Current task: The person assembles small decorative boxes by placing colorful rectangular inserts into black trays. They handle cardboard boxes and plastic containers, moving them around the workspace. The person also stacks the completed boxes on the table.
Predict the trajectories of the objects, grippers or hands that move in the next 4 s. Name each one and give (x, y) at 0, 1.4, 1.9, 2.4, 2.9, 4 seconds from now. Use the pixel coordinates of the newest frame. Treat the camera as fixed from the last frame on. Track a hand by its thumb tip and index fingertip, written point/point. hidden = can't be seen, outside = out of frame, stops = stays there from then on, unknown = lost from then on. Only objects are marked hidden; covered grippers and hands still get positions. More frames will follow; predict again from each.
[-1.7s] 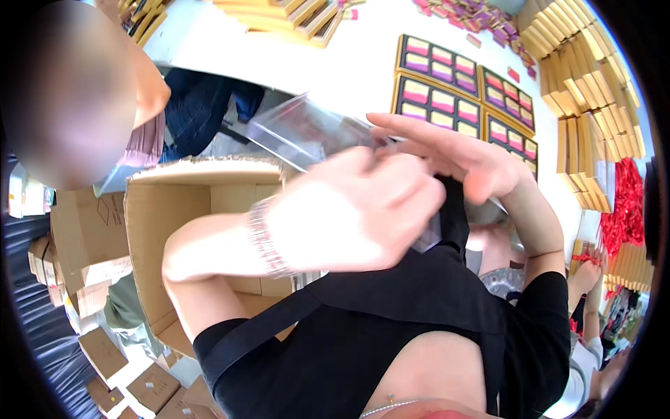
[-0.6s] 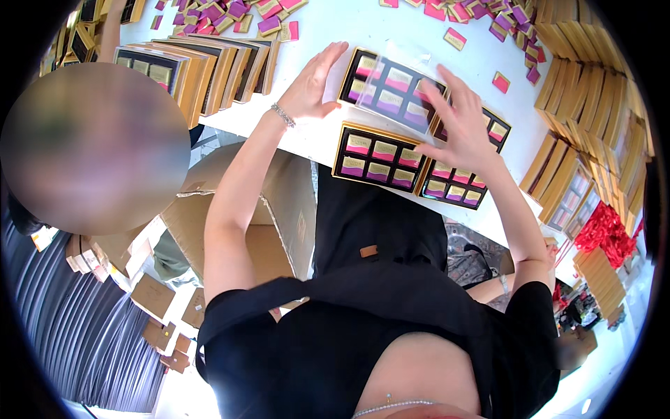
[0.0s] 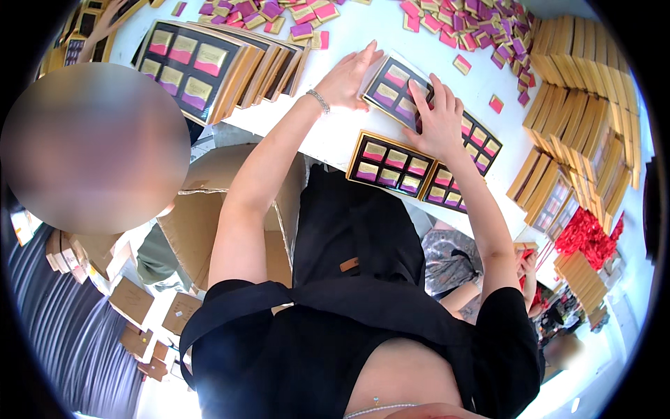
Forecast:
clear plastic lid: (399, 89) (376, 83) (380, 83) (391, 85) (381, 90) (381, 90)
gold box with black tray and colorful inserts: (403, 92) (377, 84) (382, 83) (392, 86) (382, 89) (382, 89)
square open cardboard box with torn rim: (232, 220) (232, 220) (232, 220) (232, 220) (232, 220) (230, 277)
left hand: (368, 107)/(380, 46) (344, 104)/(347, 44) (367, 64)/(353, 49) (364, 55)/(350, 34) (299, 224)/(268, 224) (272, 311)/(270, 309)
right hand: (410, 127)/(412, 83) (399, 118)/(382, 75) (398, 119)/(381, 73) (395, 118)/(388, 74) (388, 103)/(384, 57) (263, 228)/(259, 219)

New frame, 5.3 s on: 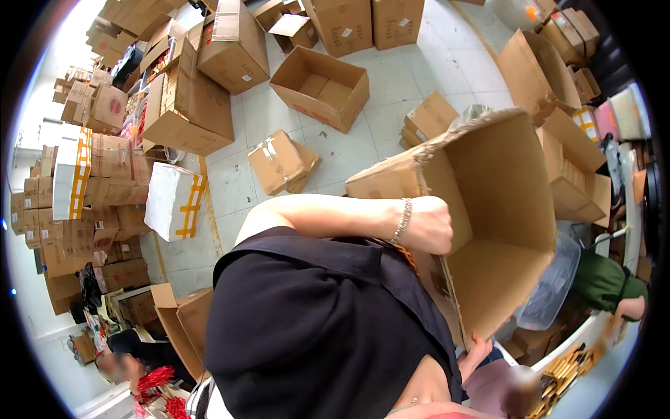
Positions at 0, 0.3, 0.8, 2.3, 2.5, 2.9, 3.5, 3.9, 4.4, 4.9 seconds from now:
square open cardboard box with torn rim: (471, 220) (522, 194) (522, 181) (515, 153) (513, 153) (522, 160) (517, 152) (508, 119) (517, 121) (553, 101)
left hand: (422, 242)/(424, 238) (480, 204)/(480, 196) (340, 96)/(344, 87) (502, 111)/(493, 119) (502, 116)/(495, 122) (500, 117)/(494, 124) (481, 129)/(475, 130) (470, 104)/(457, 106) (480, 135)/(478, 136) (534, 106)/(533, 107)
right hand: (474, 333)/(481, 323) (512, 299)/(515, 294) (536, 254)/(536, 254) (345, 303)/(343, 301) (383, 283)/(380, 280) (399, 296)/(397, 293) (469, 360)/(467, 358) (472, 322)/(472, 318) (558, 254)/(558, 252) (566, 228)/(564, 226)

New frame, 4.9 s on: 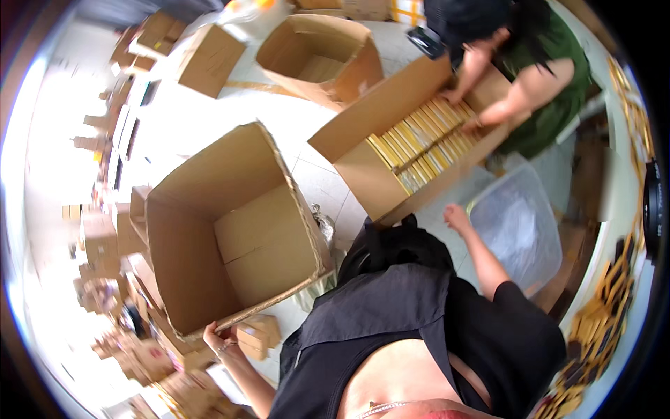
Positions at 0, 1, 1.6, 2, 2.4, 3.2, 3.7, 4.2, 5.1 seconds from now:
square open cardboard box with torn rim: (239, 230) (267, 166) hidden hidden hidden hidden hidden hidden hidden
translucent plastic bin of clear lids: (515, 228) (515, 228) (515, 228) (512, 234) (514, 259) (434, 353) (371, 403) outside outside
left hand: (212, 321)/(214, 319) (307, 191)/(311, 185) (486, 244)/(486, 235) (488, 167)/(482, 172) (507, 160)/(503, 166) (507, 258)/(495, 242) (452, 388)/(453, 368) outside outside
right hand: (444, 216)/(444, 211) (450, 334)/(450, 332) (514, 314)/(514, 318) (524, 292)/(526, 294) (499, 326)/(499, 326) (360, 394)/(359, 395) (277, 392)/(275, 393) (278, 394)/(277, 394) (349, 400)/(349, 398)

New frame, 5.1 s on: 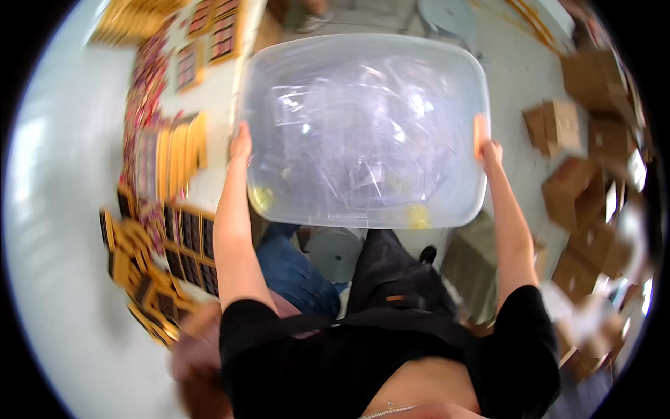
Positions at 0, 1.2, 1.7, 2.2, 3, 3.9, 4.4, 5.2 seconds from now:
translucent plastic bin of clear lids: (364, 131) (342, 36) stops
oblong open cardboard box: (469, 394) (469, 394) (469, 394) (469, 394) outside (414, 397) (409, 374) (361, 346)
left hand: (239, 125)/(241, 142) (470, 274)/(470, 266) (511, 263)/(511, 257) (492, 321)/(491, 314) (536, 353)/(539, 344) outside (488, 384)/(484, 384) (418, 349)/(418, 346)
right hand: (478, 144)/(476, 142) (449, 361)/(451, 359) (462, 407)/(460, 408) (474, 409)/(478, 414) outside outside outside (384, 400)/(383, 399)

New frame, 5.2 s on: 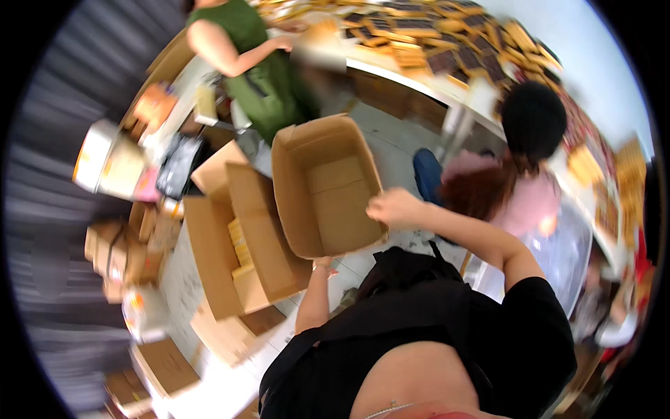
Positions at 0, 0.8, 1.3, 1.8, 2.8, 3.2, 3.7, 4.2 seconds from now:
translucent plastic bin of clear lids: (544, 257) (544, 257) (538, 301) (534, 282) (576, 281) (576, 268) (571, 258) (571, 262)
oblong open cardboard box: (330, 189) (577, 248) stops
gray-blue plastic stool: (537, 349) (537, 349) (537, 349) (537, 349) (547, 336) hidden hidden hidden
left hand: (334, 257)/(330, 256) (449, 303)/(455, 297) (494, 340)/(494, 336) (488, 337)/(485, 333) (564, 328)/(568, 318) (573, 282)/(580, 266) (568, 286)/(571, 273) (572, 283)/(575, 271)
right hand: (379, 217)/(378, 215) (420, 396)/(417, 398) outside (527, 400)/(525, 399) (544, 349)/(546, 343) (559, 325)/(560, 320) (587, 293)/(586, 287) (593, 283)/(590, 277)

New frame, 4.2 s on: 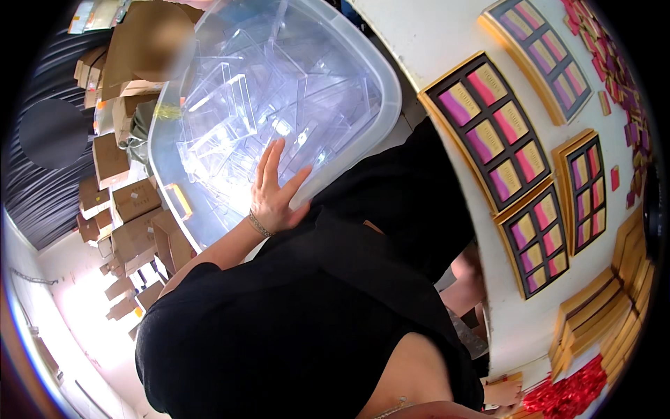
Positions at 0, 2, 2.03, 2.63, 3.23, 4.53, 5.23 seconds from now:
gold box with black tray and colorful inserts: (487, 131) (477, 103) (474, 102) (556, 41) (571, 43) stops
gold box with black tray and colorful inserts: (583, 191) (583, 191) (583, 191) (583, 191) (583, 191) (596, 189) (595, 181)
clear plastic lid: hidden (479, 101) (476, 99) (561, 37) (577, 41) stops
clear plastic lid: hidden hidden hidden (305, 87) (618, 146) (603, 191) (600, 183)
left hand: (307, 194)/(311, 165) (420, 89)/(486, 27) (419, 86)/(482, 23) (306, 82)/(299, 65) (630, 116)/(610, 94) (573, 161)/(581, 142) (573, 154)/(582, 137)
right hand: (459, 296)/(468, 282) (469, 161)/(499, 89) (470, 160)/(498, 89) unknown

